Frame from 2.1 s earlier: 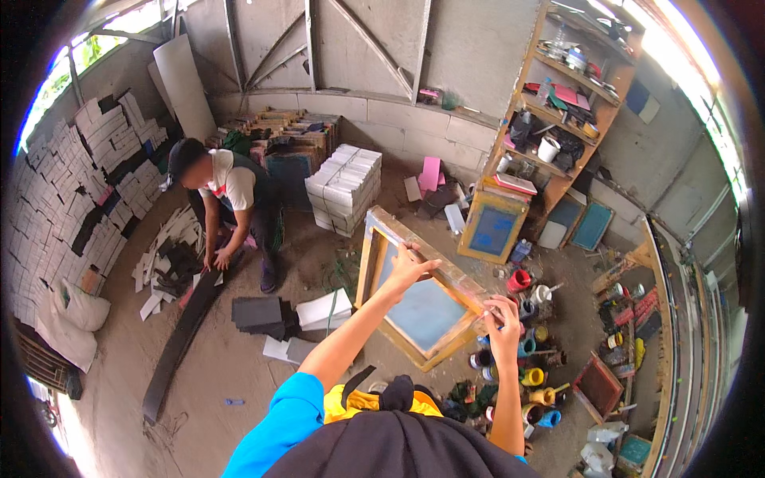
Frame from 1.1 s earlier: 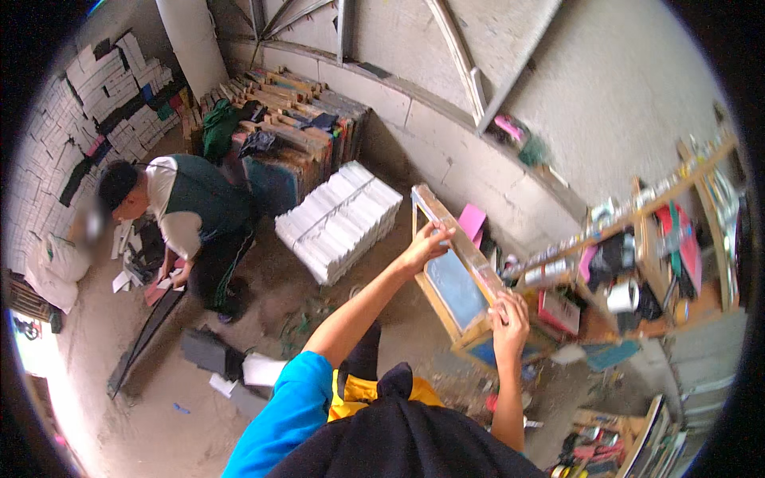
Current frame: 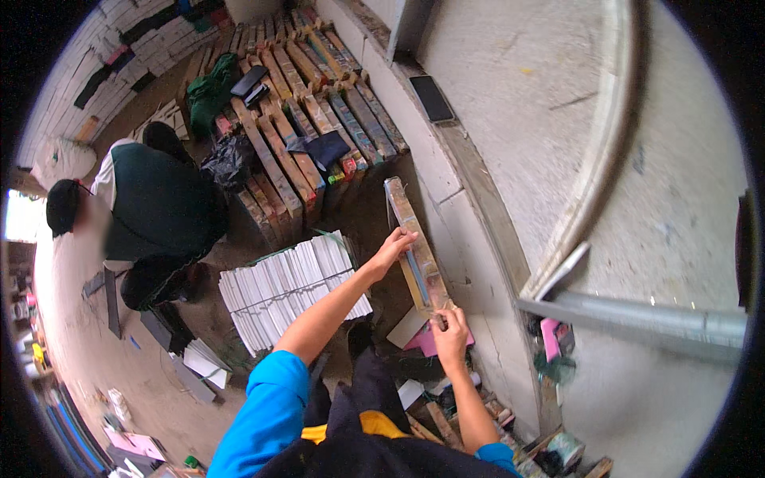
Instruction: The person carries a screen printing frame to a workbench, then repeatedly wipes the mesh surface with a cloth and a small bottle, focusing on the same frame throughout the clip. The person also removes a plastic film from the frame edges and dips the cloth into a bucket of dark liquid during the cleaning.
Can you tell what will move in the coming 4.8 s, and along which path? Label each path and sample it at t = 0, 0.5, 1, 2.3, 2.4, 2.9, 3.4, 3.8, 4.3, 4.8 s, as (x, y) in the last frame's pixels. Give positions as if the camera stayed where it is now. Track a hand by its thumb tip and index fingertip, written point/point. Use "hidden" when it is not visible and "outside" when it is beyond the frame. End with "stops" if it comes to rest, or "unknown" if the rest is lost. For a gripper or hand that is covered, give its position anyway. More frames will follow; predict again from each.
yellowish wooden screen frame with blue mesh: (415, 257) (409, 224) (423, 224) hidden hidden hidden hidden hidden hidden hidden
left hand: (416, 234)/(413, 238) (418, 200)/(413, 203) (434, 205)/(431, 203) (355, 421)/(361, 411) (351, 440)/(360, 430) outside outside outside (208, 476)/(213, 474) outside
right hand: (432, 322)/(438, 313) (434, 267)/(436, 262) (457, 262)/(458, 253) (255, 430)/(256, 428) (239, 422)/(240, 420) (245, 413)/(245, 415) (227, 425)/(225, 417) (182, 419)/(183, 415) (151, 426)/(153, 423) (123, 430)/(125, 430)

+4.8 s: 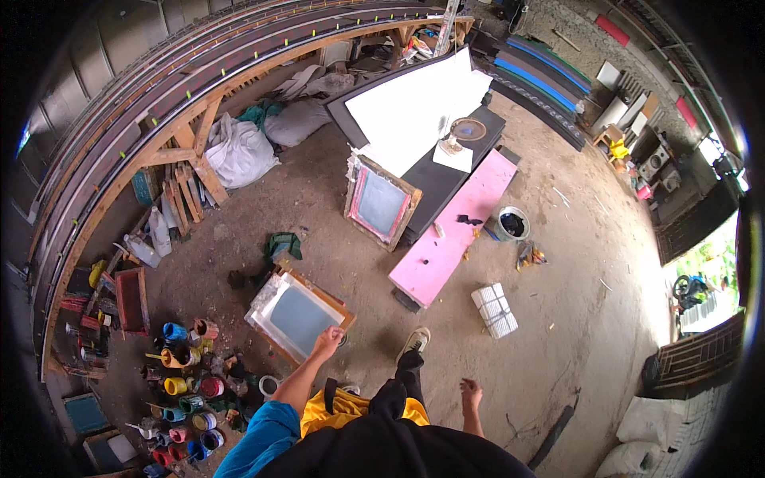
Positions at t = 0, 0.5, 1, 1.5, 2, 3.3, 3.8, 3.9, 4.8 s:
wooden screen frame with red tape border: (380, 203) (380, 203) (381, 205) (374, 213) (390, 204) (557, 235) (514, 182) (509, 178) (471, 188)
left hand: (342, 334)/(339, 331) (359, 245)/(356, 246) (388, 190)/(370, 188) (382, 192)/(370, 200) (408, 180)/(392, 185) (516, 195)/(510, 198) (485, 159)/(474, 157) (487, 159)/(474, 157) (459, 179)/(449, 180)
right hand: (466, 384)/(463, 380) (471, 253)/(470, 252) (416, 207)/(426, 199) (410, 215)/(413, 208) (441, 214)/(447, 199) (588, 208)/(590, 200) (559, 163)/(558, 162) (556, 161)/(554, 159) (502, 162)/(499, 159)

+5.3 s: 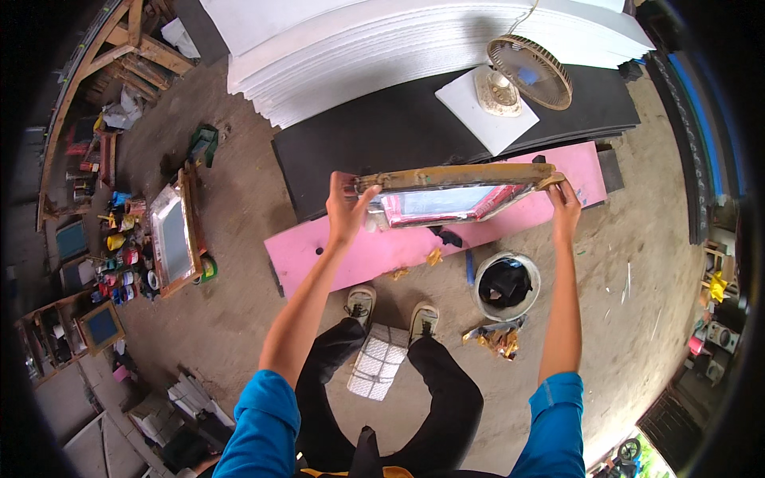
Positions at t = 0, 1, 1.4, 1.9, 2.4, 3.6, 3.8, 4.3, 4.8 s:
wooden screen frame with red tape border: (452, 198) (442, 163) (452, 190) (463, 189) (391, 167) (387, 178) stops
small translucent plastic bottle: (372, 223) (372, 223) (374, 223) (357, 216) (315, 241) (374, 248) (399, 253) (401, 255) (401, 260)
small black rag: (448, 237) (448, 237) (448, 237) (448, 237) (448, 237) (448, 237) (452, 236) (457, 269) (471, 321)
left hand: (375, 183)/(353, 177) (384, 202)/(362, 170) (381, 208)/(371, 186) (365, 220)/(347, 205) (326, 241)/(313, 233) (377, 256)/(376, 241) (400, 261)/(403, 249) (407, 263)/(405, 249) (412, 261)/(409, 247)
right hand: (552, 183)/(557, 172) (498, 184)/(519, 176) (515, 204)/(537, 199) (525, 221)/(549, 220) (448, 183)/(469, 175) (462, 234)/(468, 222) (454, 234)/(461, 223) (459, 267)/(465, 262) (479, 319)/(479, 316)

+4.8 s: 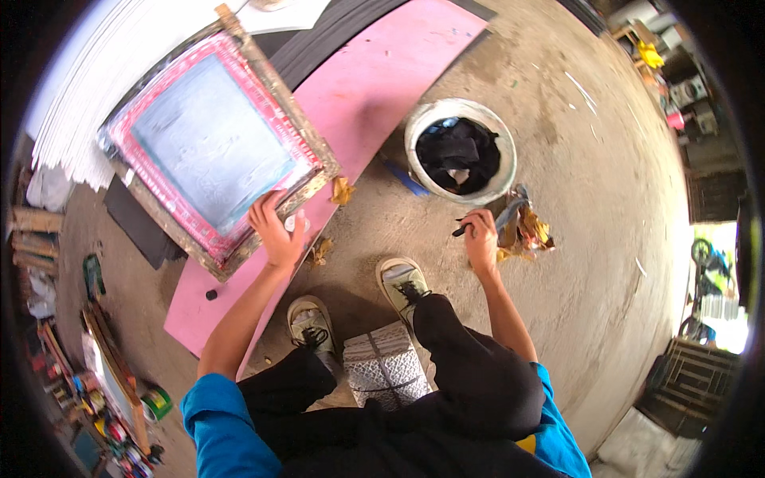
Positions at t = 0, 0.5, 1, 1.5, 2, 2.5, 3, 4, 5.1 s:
crumpled brown tape wad: (342, 190) (342, 190) (361, 192) (447, 203) (533, 226) (528, 193) (518, 189) (518, 229) hidden
crumpled brown tape strip: (320, 250) (348, 240) (382, 228) (423, 214) (516, 227) (518, 197) (506, 194) (511, 234) hidden
small white wiping cloth: (459, 177) (459, 177) (459, 177) (459, 177) (459, 177) (459, 177) (459, 177) (459, 177) (472, 152)
left hand: (303, 211)/(283, 193) (329, 249)/(330, 236) (324, 261)/(325, 246) (419, 214)/(420, 200) (404, 198)/(404, 189) (401, 185)/(401, 178) (426, 183)/(422, 177) (468, 211)/(470, 200) (460, 150)/(449, 157)
right hand: (472, 228)/(467, 223) (375, 217)/(359, 208) (368, 202)/(364, 194) (440, 204)/(439, 195) (509, 234)/(529, 220) (522, 209)/(523, 201) (517, 197)/(525, 193) (497, 177)/(496, 169) (489, 144)/(488, 147)

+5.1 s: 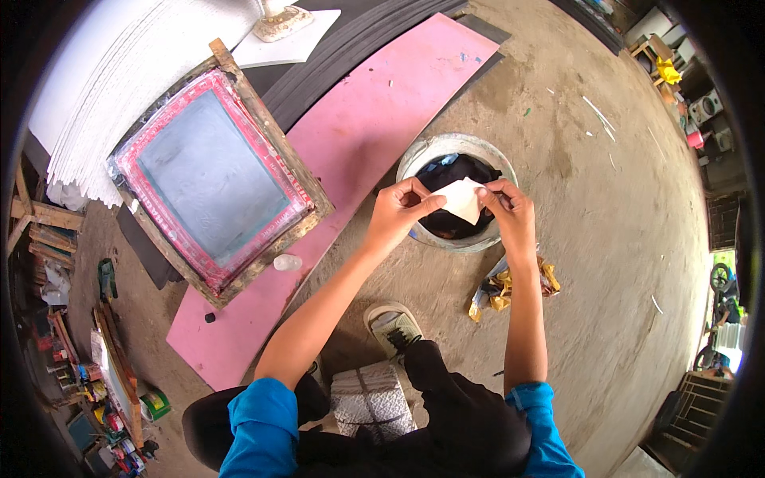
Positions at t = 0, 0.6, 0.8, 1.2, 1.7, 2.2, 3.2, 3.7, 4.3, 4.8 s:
wooden screen frame with red tape border: (213, 177) (213, 177) (213, 177) (213, 177) (217, 173) (225, 125) (224, 126) (226, 129) (227, 135) (226, 137)
small white wiping cloth: (460, 198) (471, 195) (372, 210) (317, 216) (303, 144) (304, 96) (178, 124) (200, 177) (280, 143) (270, 117)
left hand: (444, 198)/(433, 205) (424, 214)/(409, 189) (372, 221)/(362, 202) (217, 250)/(206, 250) (191, 243)/(166, 244) (198, 209)/(172, 211) (207, 213)/(178, 207) (205, 212)/(179, 207) (202, 210)/(174, 211) (200, 214)/(173, 211)
right hand: (478, 189)/(479, 192) (471, 194)/(469, 186) (378, 208)/(376, 201) (312, 206)/(316, 202) (307, 136)/(311, 131) (310, 88)/(314, 84) (193, 153)/(182, 124) (224, 200)/(199, 181) (268, 186)/(273, 149) (265, 163)/(268, 125)

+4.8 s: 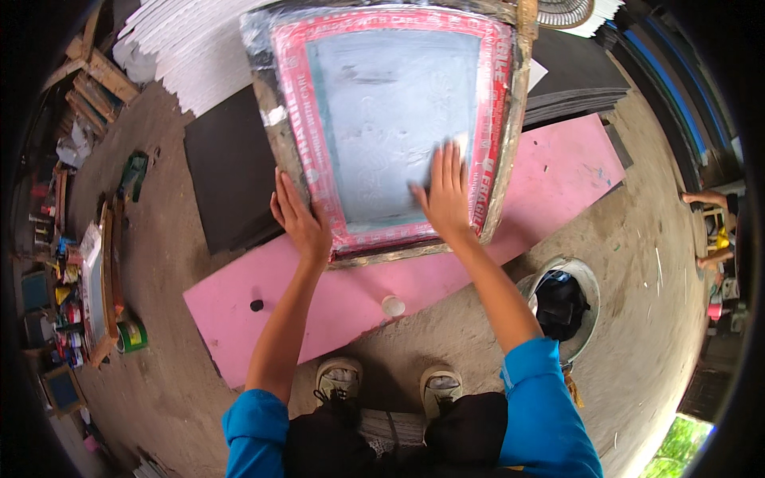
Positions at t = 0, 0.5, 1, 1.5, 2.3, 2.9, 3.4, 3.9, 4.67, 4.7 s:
wooden screen frame with red tape border: (394, 129) (399, 125) (402, 128) (402, 127) (421, 154) (431, 198) (431, 204) (429, 195) stops
small white wiping cloth: (458, 145) (426, 235) (423, 286) stops
left hand: (314, 196)/(283, 175) (315, 196)/(286, 174) (317, 192)/(288, 172) (317, 196)/(289, 175) (235, 47)/(230, 52) (232, 111)/(199, 101) (228, 111)/(197, 98) (235, 105)/(206, 96) (239, 91)/(212, 86) (241, 92)/(213, 86)
right hand: (415, 182)/(442, 146) (427, 253)/(420, 238) (460, 271)/(457, 261) (488, 152)/(515, 143) (519, 162)/(533, 146) (590, 117)/(566, 106) (588, 110)/(583, 115) (576, 112)/(564, 105) (556, 115)/(545, 117) (555, 116)/(542, 119)

